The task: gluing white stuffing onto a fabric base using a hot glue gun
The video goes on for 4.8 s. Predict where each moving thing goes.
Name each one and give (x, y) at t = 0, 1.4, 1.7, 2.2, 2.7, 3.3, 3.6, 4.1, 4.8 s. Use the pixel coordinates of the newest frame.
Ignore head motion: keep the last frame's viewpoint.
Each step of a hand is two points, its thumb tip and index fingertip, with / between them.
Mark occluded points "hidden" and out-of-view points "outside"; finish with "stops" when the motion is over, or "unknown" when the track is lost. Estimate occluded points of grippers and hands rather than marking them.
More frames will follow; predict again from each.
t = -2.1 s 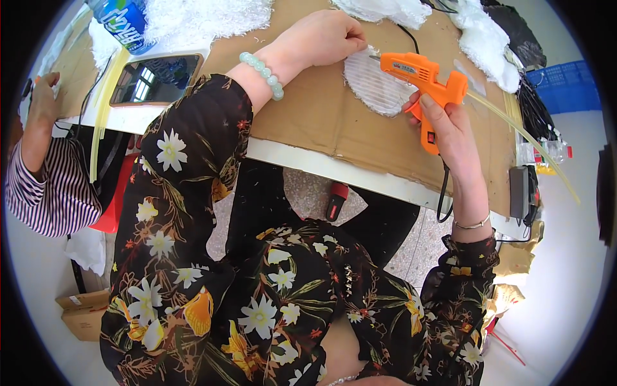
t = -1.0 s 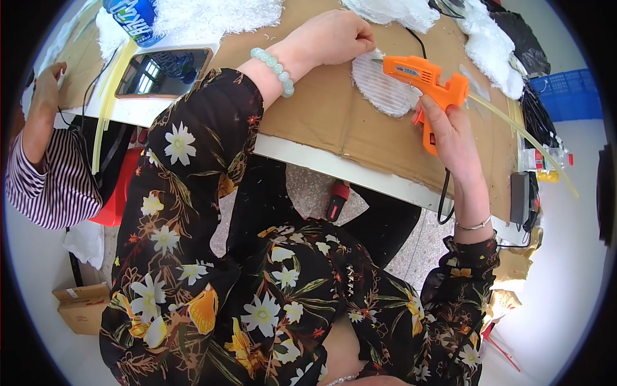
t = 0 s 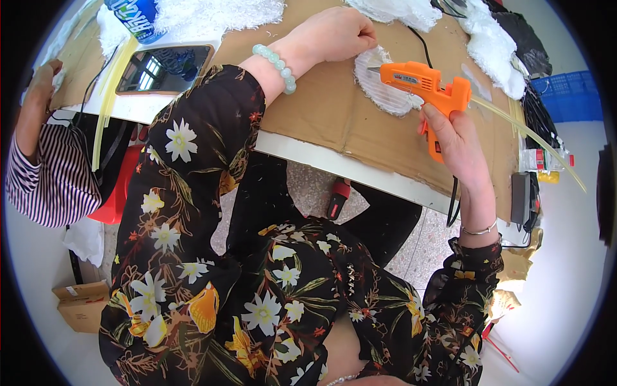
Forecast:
orange hot glue gun: (432, 89) (435, 96) (434, 95) (459, 89) (431, 84) (447, 89) (450, 84) (443, 85) (439, 83)
white fluffy fabric piece with ribbed backing: (385, 89) (381, 88) (381, 87) (394, 83) (387, 81) (392, 83) (386, 79) (383, 81) (377, 78)
left hand: (372, 42)/(366, 39) (369, 41)/(363, 39) (369, 40)/(363, 39) (355, 40)/(349, 35) (358, 48)/(353, 45) (335, 40)/(337, 34) (352, 51)/(352, 45) (360, 59)/(368, 58) (325, 49)/(346, 43)
right hand: (427, 106)/(421, 115) (431, 116)/(427, 128) (430, 114)/(426, 126) (457, 97)/(437, 104) (422, 90)/(412, 105) (446, 93)/(426, 102) (454, 85)/(429, 80) (448, 84)/(423, 79) (443, 82)/(420, 77)

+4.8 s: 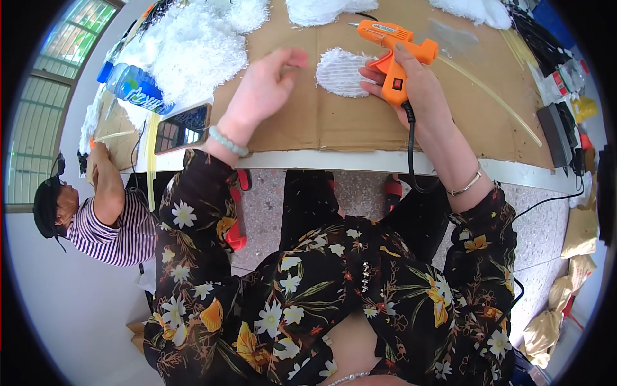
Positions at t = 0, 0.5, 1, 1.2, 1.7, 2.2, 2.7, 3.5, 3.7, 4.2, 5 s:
orange hot glue gun: (400, 48) (401, 47) (398, 76) (392, 76) (389, 71) (395, 75) (394, 72) (401, 76) (407, 79) (410, 82) (415, 84)
white fluffy fabric piece with ribbed backing: (344, 73) (348, 72) (341, 72) (342, 72) (349, 74) (352, 76) (354, 76) (355, 76) (358, 74) stops
left hand: (288, 71)/(303, 57) (309, 73)/(327, 64) (308, 66)/(314, 53) (319, 69)/(321, 62) (328, 64)/(329, 60) (327, 80)/(333, 65) (334, 84)/(334, 66) (337, 83)/(334, 66) (338, 80)/(335, 66) (337, 72)/(332, 64) (344, 74)/(330, 70)
right hand: (400, 46)/(383, 53) (397, 47)/(379, 52) (394, 89)/(391, 99) (383, 90)/(384, 100) (383, 84)/(387, 100) (390, 89)/(400, 109) (388, 85)/(401, 106) (397, 93)/(414, 110) (403, 97)/(418, 114) (408, 100)/(420, 115) (414, 103)/(429, 122)

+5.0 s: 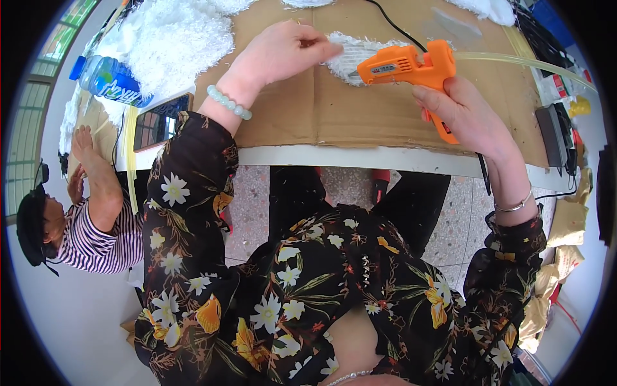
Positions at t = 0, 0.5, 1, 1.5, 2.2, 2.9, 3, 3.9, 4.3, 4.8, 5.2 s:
orange hot glue gun: (417, 70) (420, 70) (427, 72) (434, 72) (419, 73) (444, 64) (441, 67) (430, 70) (427, 69) (434, 63) (434, 61)
white fluffy fabric piece with ribbed backing: (357, 58) (356, 57) (360, 57) (362, 56) (365, 57) (369, 57) stops
left hand: (337, 56)/(321, 52) (338, 70)/(323, 48) (338, 67)/(323, 47) (342, 65)/(332, 41) (351, 83)/(358, 47) (356, 80)/(353, 61) (360, 84)/(358, 62) (359, 82)/(356, 63) (358, 82)/(355, 61) (358, 81)/(353, 64) (357, 80)/(350, 70)
right hand: (417, 91)/(431, 111) (417, 92)/(434, 111) (427, 93)/(442, 113) (434, 94)/(443, 109) (420, 96)/(432, 109) (444, 84)/(454, 103) (440, 87)/(451, 107) (434, 94)/(436, 93) (432, 92)/(431, 90) (435, 84)/(443, 91) (434, 83)/(437, 83)

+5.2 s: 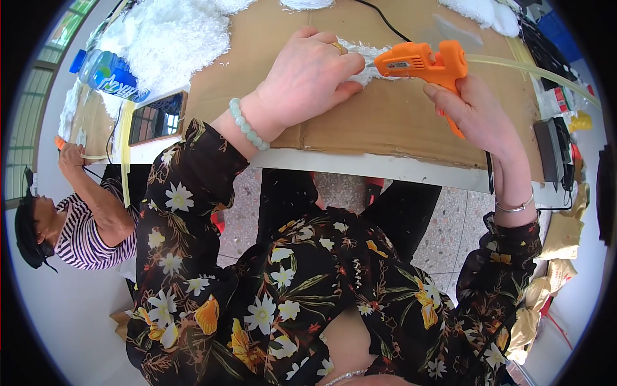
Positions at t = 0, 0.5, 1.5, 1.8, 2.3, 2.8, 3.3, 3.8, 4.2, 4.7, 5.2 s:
orange hot glue gun: (431, 67) (426, 68) (409, 14) (410, 16) (417, 19) (411, 18) (413, 20) (416, 21) (416, 22) (435, 17) (461, 61)
white fluffy fabric piece with ribbed backing: (366, 61) (364, 58) (357, 49) (355, 48) (344, 46) (343, 36) (344, 38) (350, 37) (346, 40) (353, 41) (372, 52)
left hand: (352, 83)/(346, 73) (346, 67)/(347, 60) (333, 56)/(327, 55) (331, 52)/(328, 41) (312, 55)/(310, 42) (346, 92)/(343, 55) (316, 94)/(308, 69) (337, 68)/(321, 51) (305, 24)/(307, 29) (316, 4)/(314, 6) (353, 63)/(354, 42)
right hand: (429, 88)/(433, 88) (423, 91)/(436, 104) (405, 14)/(388, 20) (407, 18)/(389, 23) (413, 19)/(397, 23) (412, 19)/(393, 27) (412, 20)/(393, 25) (414, 23)/(396, 31) (415, 24)/(397, 31) (437, 22)/(413, 25) (461, 70)/(446, 75)

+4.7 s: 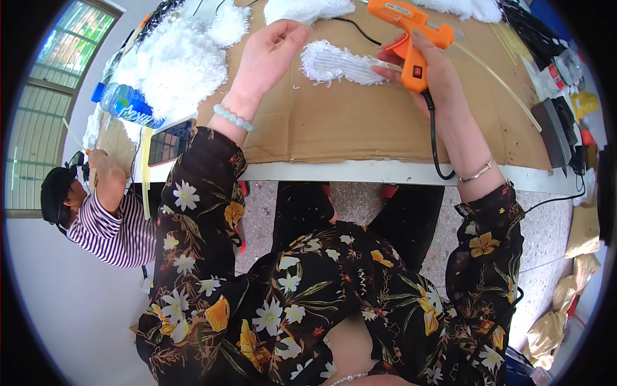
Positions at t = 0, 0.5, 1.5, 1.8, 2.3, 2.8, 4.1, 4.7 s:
orange hot glue gun: (415, 29) (443, 68) (426, 77) (424, 75) (433, 81) (438, 81) (450, 85) (456, 76)
white fluffy fabric piece with ribbed backing: (342, 65) (361, 73) (365, 78) (365, 78) (365, 77) (367, 77) (374, 77) (375, 76)
left hand: (305, 34)/(304, 35) (345, 85)/(344, 65) (361, 95)/(353, 75) unknown
right hand: (416, 34)/(396, 40) (443, 77)/(431, 84) (423, 95)/(428, 111) (420, 93)/(428, 110) (430, 100)/(441, 117) (435, 99)/(449, 118) (449, 99)/(464, 117) (451, 93)/(469, 112)

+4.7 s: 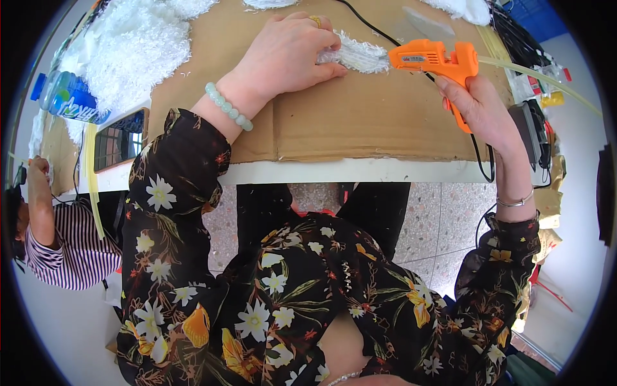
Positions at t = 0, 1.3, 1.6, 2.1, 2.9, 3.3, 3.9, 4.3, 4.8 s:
orange hot glue gun: (443, 65) (439, 62) (454, 56) (462, 29) (436, 32) (430, 32) (439, 39) (435, 33) (374, 13)
white fluffy fabric piece with ribbed backing: (355, 55) (350, 53) (354, 52) (356, 49) (321, 44) (319, 50) (310, 54) (308, 41) (313, 40)
left hand: (340, 69)/(331, 48) (336, 67)/(328, 47) (337, 66)/(330, 46) (354, 63)/(345, 38) (329, 46)/(321, 46) (320, 46)/(331, 40) (309, 74)/(318, 50) (303, 73)/(305, 60) (303, 73)/(307, 68)
right hand: (439, 81)/(451, 101) (436, 83)/(446, 99) (449, 77)/(446, 88) (466, 32)/(448, 31) (439, 24)/(421, 27) (432, 22)/(415, 25) (443, 28)/(421, 25) (441, 28)/(421, 28) (381, 3)/(353, 6)

